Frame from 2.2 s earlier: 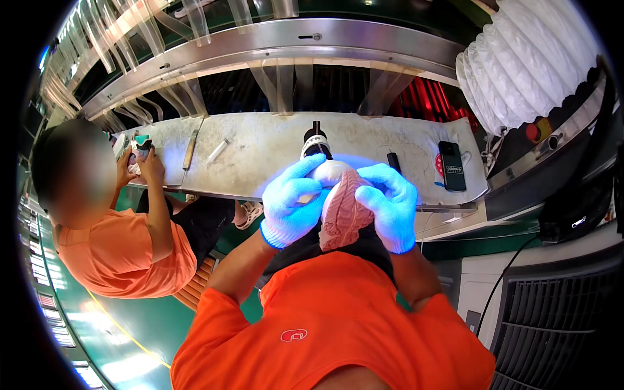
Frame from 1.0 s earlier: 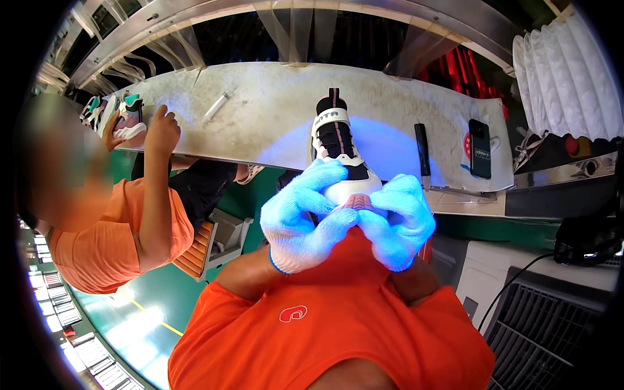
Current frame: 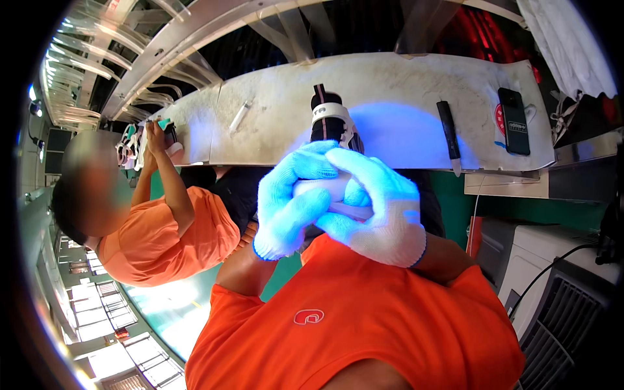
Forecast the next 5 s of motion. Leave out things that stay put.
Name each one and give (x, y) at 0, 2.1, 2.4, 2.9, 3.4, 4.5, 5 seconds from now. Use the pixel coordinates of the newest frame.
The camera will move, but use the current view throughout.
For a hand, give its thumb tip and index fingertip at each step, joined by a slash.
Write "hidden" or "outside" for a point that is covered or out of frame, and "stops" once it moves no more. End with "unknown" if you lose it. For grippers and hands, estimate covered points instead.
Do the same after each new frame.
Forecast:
black, white and pink sneaker: (333, 146) (310, 131) (310, 127) (303, 121) (299, 126) (313, 131) (313, 132)
left hand: (321, 204)/(330, 173) (292, 157)/(272, 127) (289, 158)/(269, 125) (276, 143)/(263, 113) (289, 142)/(257, 133) (287, 164)/(286, 116) (287, 165)/(283, 116)
right hand: (319, 216)/(332, 155) (303, 177)/(329, 142) (306, 181)/(330, 153) (295, 167)/(318, 124) (283, 167)/(301, 125) (320, 171)/(342, 152) (315, 188)/(342, 166)

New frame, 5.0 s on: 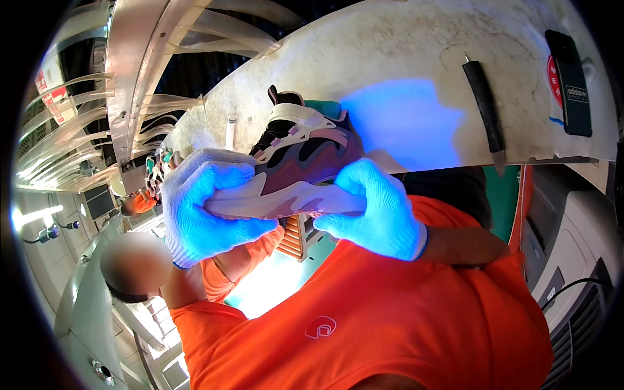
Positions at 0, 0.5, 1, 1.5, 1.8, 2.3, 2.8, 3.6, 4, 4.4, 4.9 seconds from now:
black, white and pink sneaker: (293, 164) (295, 162) (304, 163) (293, 164) (290, 165) (293, 164) (294, 163) (295, 159) (293, 156) (299, 157) (283, 172)
left hand: (271, 225)/(244, 174) (282, 223)/(251, 167) (290, 221)/(261, 164) (277, 242)/(246, 175) (276, 231)/(241, 170) (275, 217)/(246, 144) (283, 198)/(268, 145) (286, 194)/(267, 151) (287, 194)/(269, 150) (303, 179)/(267, 144) (226, 178)/(259, 137)
right hand: (319, 223)/(344, 190) (323, 210)/(343, 180) (323, 223)/(324, 194) (317, 215)/(330, 184) (308, 209)/(336, 181) (316, 198)/(331, 173) (316, 200)/(331, 182) (312, 203)/(320, 183) (309, 198)/(313, 166) (309, 195)/(305, 137) (315, 200)/(312, 145)

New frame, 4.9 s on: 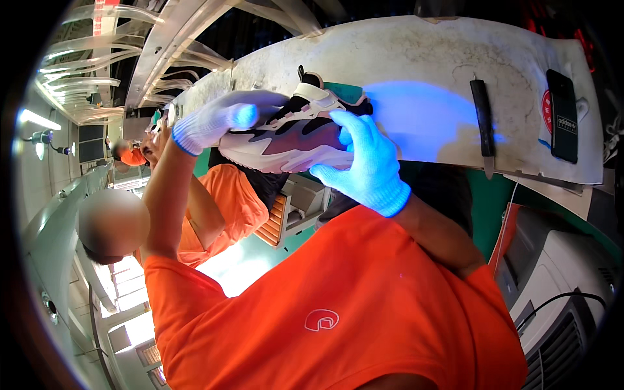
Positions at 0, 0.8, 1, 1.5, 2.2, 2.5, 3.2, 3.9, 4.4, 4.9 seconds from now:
black, white and pink sneaker: (297, 132) (370, 131) (352, 132) (381, 177) (288, 177) (318, 185) (334, 178) (331, 139) (326, 128) (324, 131)
left hand: (252, 113)/(282, 101) (352, 191)/(355, 149) (381, 193)/(374, 156) (390, 214)/(374, 186) (302, 259)/(278, 236) (313, 260)/(303, 242) (353, 272)/(347, 234) (350, 175)/(336, 163) (356, 172)/(350, 137) (318, 169)/(301, 148)
right hand: (316, 168)/(332, 113) (388, 166)/(407, 119) (380, 177)/(399, 138) (347, 250)/(351, 181) (237, 264)/(263, 195) (299, 267)/(305, 228) (350, 274)/(341, 242) (371, 180)/(375, 128) (349, 175)/(356, 131) (360, 160)/(362, 114)

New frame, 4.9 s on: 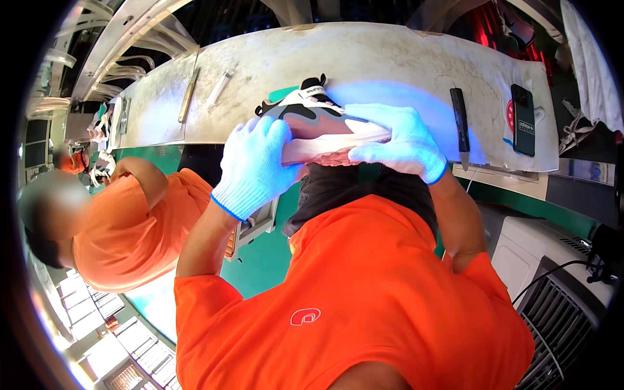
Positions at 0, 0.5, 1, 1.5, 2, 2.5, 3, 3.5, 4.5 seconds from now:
black, white and pink sneaker: (312, 125) (310, 121) (310, 128) (325, 119) (326, 123) (322, 129) (363, 84) (384, 83) (415, 113)
left hand: (298, 166)/(285, 141) (309, 158)/(292, 140) (304, 164)/(295, 131) (331, 151)/(312, 117) (331, 158)/(314, 120) (264, 137)/(249, 115) (334, 130)/(333, 47) (373, 117)/(363, 41) (382, 150)/(390, 56)
right hand: (354, 154)/(352, 109) (331, 166)/(335, 106) (354, 170)/(346, 112) (353, 129)/(344, 93) (353, 139)/(347, 100) (361, 111)/(365, 74) (387, 60)/(368, 60) (468, 100)/(426, 24) (468, 214)/(457, 41)

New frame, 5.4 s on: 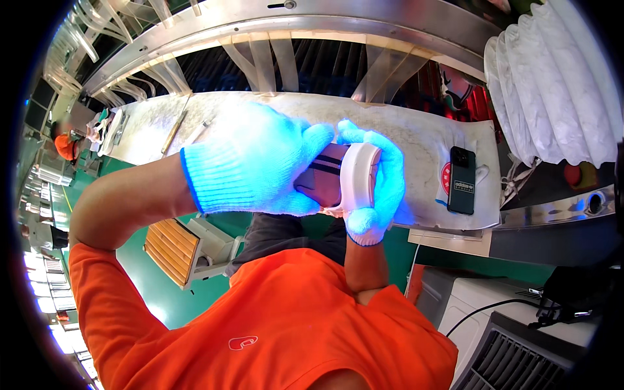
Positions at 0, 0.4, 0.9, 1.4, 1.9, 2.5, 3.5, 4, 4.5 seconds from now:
black, white and pink sneaker: (331, 175) (356, 177) (360, 182) (330, 225) (310, 226) (257, 191) (248, 176) (249, 177) (240, 177)
black-handled knife: (375, 190) (375, 190) (375, 190) (375, 190) (375, 190) (378, 160) (284, 159) (294, 169) (285, 165)
left hand: (307, 201)/(321, 137) (326, 195)/(337, 141) (336, 202)/(341, 157) (329, 269)/(323, 223) (301, 262)/(315, 223) (236, 234)/(225, 154) (244, 222)/(236, 137) (243, 220)/(227, 145) (238, 219)/(225, 152)
right hand: (359, 230)/(368, 130) (408, 207)/(405, 114) (371, 185)/(403, 136) (380, 248)/(380, 197) (336, 247)/(339, 222) (367, 167)/(388, 147) (337, 109)/(308, 129) (342, 116)/(315, 137) (319, 114)/(293, 140)

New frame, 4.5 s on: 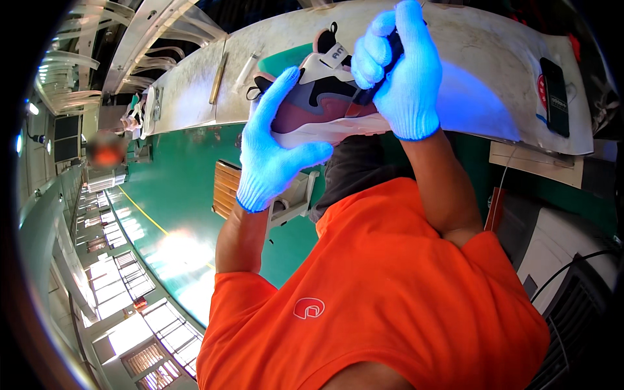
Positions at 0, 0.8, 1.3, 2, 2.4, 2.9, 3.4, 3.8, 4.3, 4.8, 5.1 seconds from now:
black, white and pink sneaker: (322, 96) (322, 90) (324, 91) (335, 99) (333, 98) (330, 75) (336, 73) (378, 67) (371, 85) (385, 83) (385, 81)
black-handled knife: (378, 72) (368, 74) (373, 81) (451, 80) (460, 90) (466, 99) (470, 105) (465, 61) (447, 60) (448, 69) (461, 65)
left hand: (328, 149)/(293, 71) (316, 124)/(290, 64) (330, 132)/(286, 48) (333, 129)/(282, 48) (341, 127)/(289, 50) (327, 94)/(299, 46) (399, 103)/(409, 62) (319, 102)/(301, 45) (353, 127)/(336, 39) (377, 120)/(394, 34) (381, 122)/(393, 39)
right hand: (413, 6)/(388, 37) (400, 4)/(378, 32) (398, 12)/(375, 43) (405, 94)/(411, 56) (359, 130)/(367, 70) (349, 100)/(361, 67) (460, 69)/(448, 73) (432, 29)/(425, 39) (396, 37)/(412, 49) (404, 51)/(415, 55) (485, 9)/(467, 14)

